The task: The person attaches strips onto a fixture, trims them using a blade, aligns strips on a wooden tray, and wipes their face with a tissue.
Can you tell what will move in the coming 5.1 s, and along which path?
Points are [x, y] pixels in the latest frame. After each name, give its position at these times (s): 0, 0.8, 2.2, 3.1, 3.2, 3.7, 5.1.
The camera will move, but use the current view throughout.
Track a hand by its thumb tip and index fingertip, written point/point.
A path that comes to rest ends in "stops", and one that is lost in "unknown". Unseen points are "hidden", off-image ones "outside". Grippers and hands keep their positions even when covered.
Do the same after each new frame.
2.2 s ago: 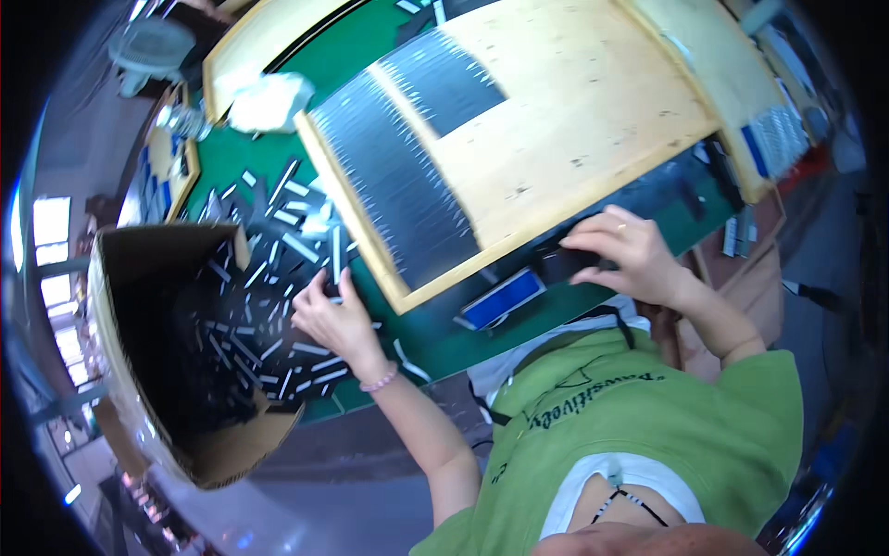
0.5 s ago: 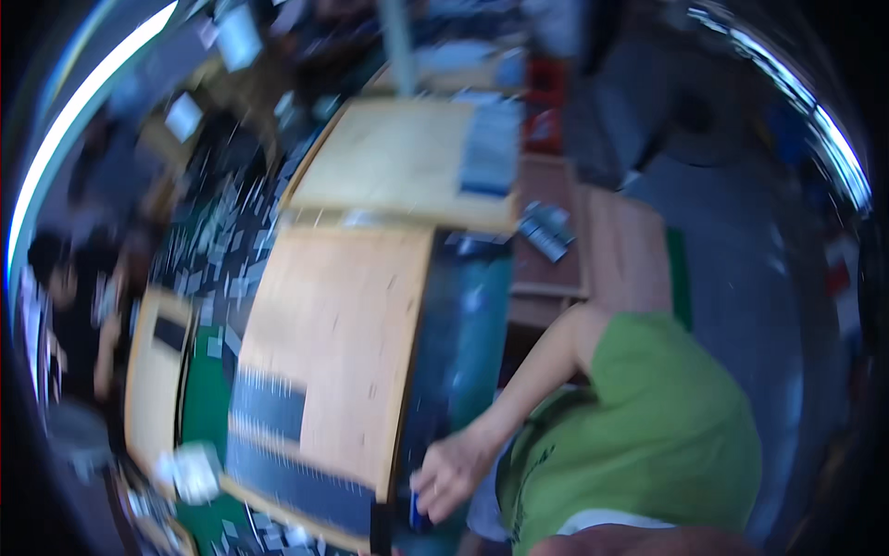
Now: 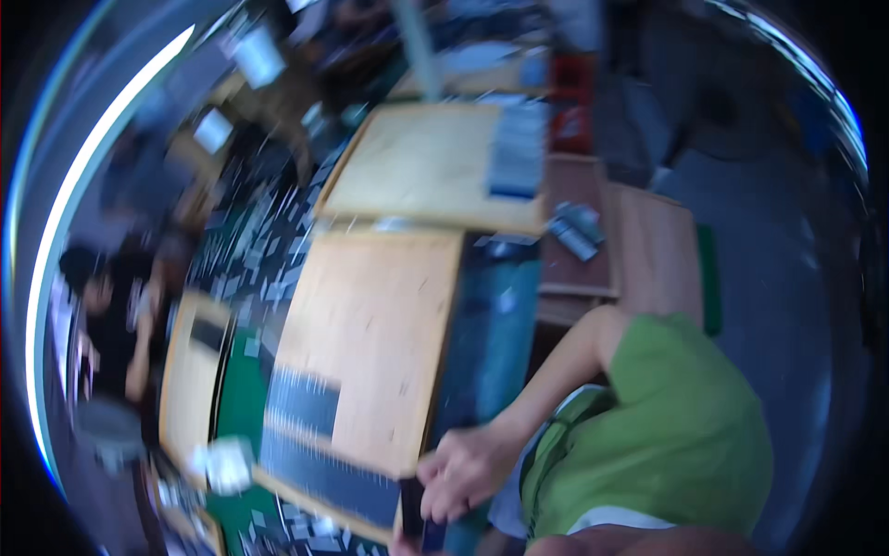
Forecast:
black backing strip: [411, 507] [436, 475] [438, 476] [450, 478] [450, 480] [449, 476] [452, 487]
left hand: [400, 537]/[405, 530] [408, 514]/[432, 490] [415, 514]/[434, 492] [436, 506]/[437, 496] [443, 505]/[438, 498] [446, 504]/[437, 501] [459, 483]/[456, 480]
right hand: [456, 518]/[445, 517] [467, 467]/[435, 459] [471, 466]/[440, 460] [471, 474]/[439, 466] [469, 472]/[439, 469] [480, 467]/[466, 478] [465, 472]/[445, 464]

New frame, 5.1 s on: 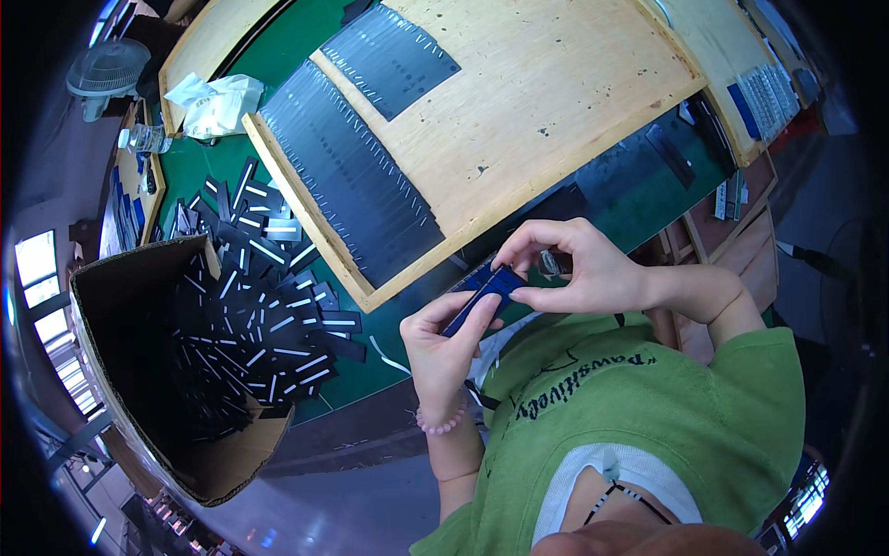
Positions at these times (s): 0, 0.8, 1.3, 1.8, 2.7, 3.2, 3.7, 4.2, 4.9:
small metal blade tool: [547, 263] [581, 238] [604, 271] [594, 372] [602, 300] [580, 267] [560, 240] [559, 262] [556, 301]
black backing strip: [483, 300] [495, 289] [501, 302] [546, 384] [567, 300] [555, 233] hidden hidden hidden
blue solar cell strip: [485, 302] [496, 292] [501, 303] [546, 384] [567, 300] hidden hidden hidden hidden
black backing strip: hidden hidden hidden hidden hidden [311, 277] [407, 341] [414, 292] [462, 292]
blue solar cell strip: hidden [474, 286] [474, 286] [474, 286] [474, 286] [474, 286] [474, 286] [474, 286] [476, 318]
left hand: [492, 299]/[488, 291] [469, 319]/[443, 300] [459, 312]/[425, 304] [479, 366]/[479, 319] [371, 308]/[310, 293] [320, 288]/[301, 299] [352, 357]/[361, 339] [367, 322]/[377, 302] [400, 321]/[418, 302]
right hand: [519, 296]/[503, 268] [529, 268]/[534, 253] [545, 289]/[553, 280] [560, 408]/[537, 388] [558, 331]/[553, 277] [571, 248]/[559, 213] [550, 258]/[542, 228] [514, 328]/[502, 313] [513, 312]/[503, 297]

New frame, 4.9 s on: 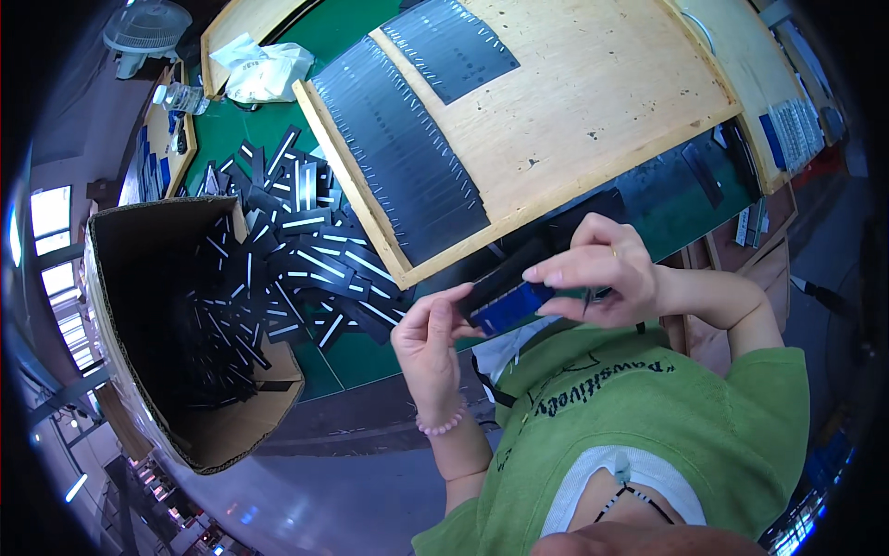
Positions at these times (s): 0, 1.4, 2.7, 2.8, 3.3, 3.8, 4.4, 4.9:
small metal blade tool: [594, 295] [584, 284] [616, 297] [619, 298] hidden hidden hidden hidden
black backing strip: [503, 278] [522, 282] [545, 290] [550, 312] [603, 241] hidden hidden hidden
blue solar cell strip: [511, 306] [523, 289] [547, 294] [551, 311] hidden hidden hidden hidden
black backing strip: hidden hidden hidden hidden hidden [325, 281] [506, 298] [457, 272]
left hand: [436, 301]/[455, 284] [476, 300]/[475, 284] [492, 299]/[473, 291] [506, 305]/[502, 295] [375, 276]/[322, 271] [341, 287]/[342, 288] [455, 289]/[476, 283] [406, 292]/[414, 274]
right hand: [550, 303]/[547, 284] [546, 300]/[538, 258] [571, 308]/[564, 277] [578, 345]/[559, 293] [613, 264]/[600, 225] [597, 242]/[583, 211] [545, 323]/[542, 318] [541, 288]/[532, 281]

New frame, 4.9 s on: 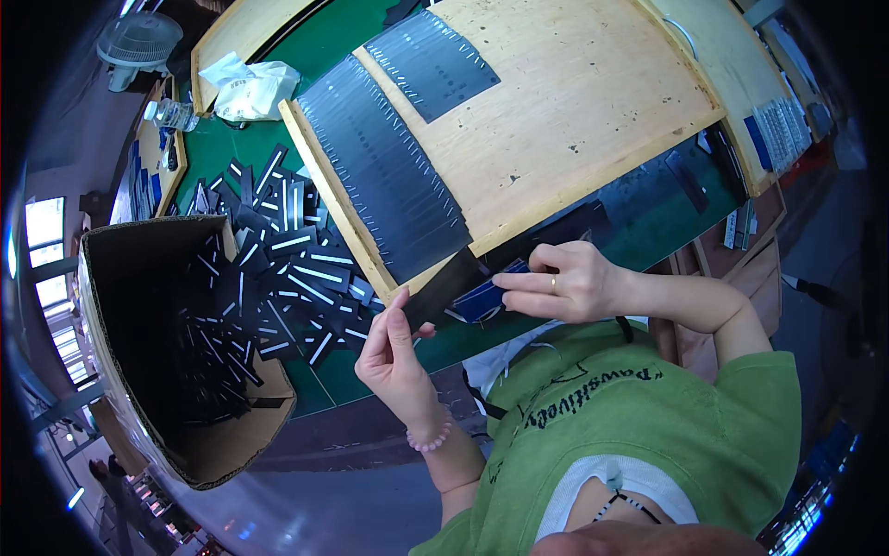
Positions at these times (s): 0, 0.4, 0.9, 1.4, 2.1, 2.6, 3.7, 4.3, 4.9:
small metal blade tool: hidden hidden [562, 306] [563, 302] [567, 312] hidden [619, 312] hidden hidden
black backing strip: [442, 289] [490, 290] [491, 300] [505, 308] [497, 306] [496, 290] [601, 322] [572, 227] hidden
blue solar cell strip: [490, 293] [492, 317] [494, 312] [507, 315] [501, 313] [498, 291] [598, 325] hidden hidden
black backing strip: hidden hidden hidden hidden hidden hidden hidden [294, 336] [490, 302]
left hand: [392, 310]/[400, 291] [409, 314]/[448, 299] [416, 309]/[458, 296] [451, 318]/[460, 302] [463, 321]/[461, 303] [458, 321]/[450, 299] [410, 307]/[382, 281] [270, 335]/[259, 328] [438, 308]/[443, 296]
right hand: [525, 302]/[516, 296] [527, 325]/[538, 304] [528, 317]/[539, 289] [525, 326]/[525, 285] [529, 317]/[529, 290] [537, 318]/[526, 318] [573, 348]/[561, 307] [580, 254]/[566, 225] [542, 342]/[533, 338]

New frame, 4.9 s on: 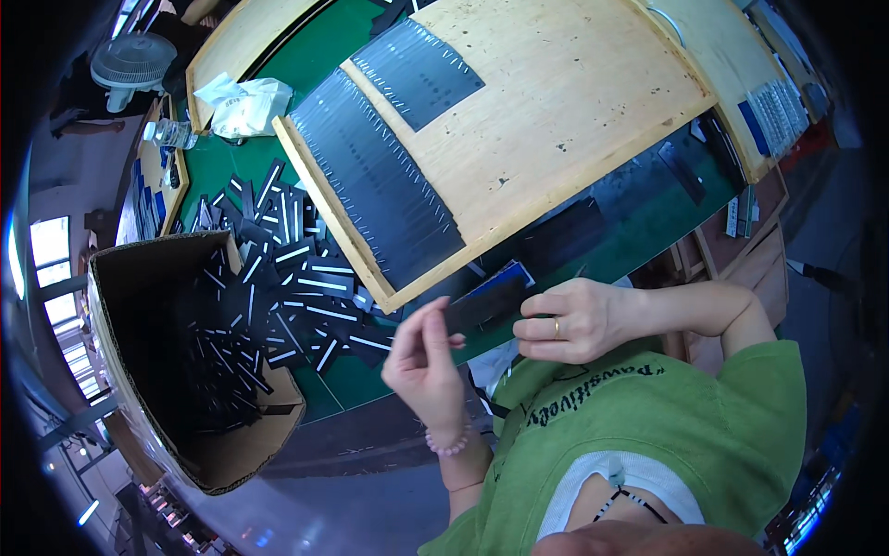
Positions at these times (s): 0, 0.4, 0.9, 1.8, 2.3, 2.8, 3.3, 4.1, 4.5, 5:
small metal blade tool: hidden [564, 278] [563, 285] [561, 302] [563, 302] [559, 298] [559, 280] [558, 255] [555, 273] [586, 253]
black backing strip: [485, 304] [446, 297] [437, 296] [485, 300] [498, 304] [496, 301] [487, 287] [482, 302] [491, 307] [494, 289]
blue solar cell strip: [500, 278] [500, 278] [480, 302] [492, 316] [501, 315] [499, 309] [489, 288] [483, 304] [491, 309] [494, 291]
left hand: [434, 313]/[439, 300] [392, 321]/[401, 306] [387, 322]/[392, 304] [411, 324]/[446, 307] [445, 322]/[452, 309] [452, 326]/[451, 313] [457, 322]/[442, 307] [469, 320]/[446, 291] [491, 297]/[496, 300] [470, 312]/[448, 301]
right hand: [540, 342]/[530, 338] [527, 345]/[503, 344] [514, 299]/[488, 281] [524, 318]/[504, 264] [517, 332]/[505, 261] [519, 324]/[499, 263] [520, 326]/[500, 332] [510, 288]/[510, 267] [513, 304]/[497, 276] [534, 275]/[521, 254]

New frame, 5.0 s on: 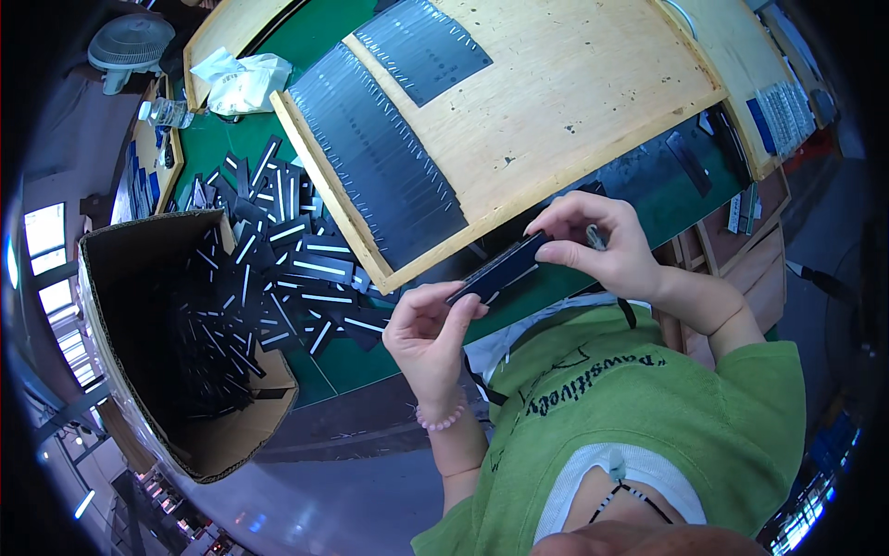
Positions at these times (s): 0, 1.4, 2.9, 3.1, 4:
small metal blade tool: [594, 238] hidden hidden hidden [565, 280]
black backing strip: [497, 271] [577, 220] hidden hidden hidden
black backing strip: hidden hidden [433, 273] [435, 273] [483, 278]
left hand: [471, 295]/[449, 283] [336, 273]/[301, 296] [382, 301]/[388, 280] [381, 301]/[387, 280] [406, 300]/[445, 283]
right hand: [540, 258]/[527, 235] [597, 233]/[587, 202] [516, 283]/[513, 274] [517, 278]/[510, 267] [523, 298]/[518, 259]

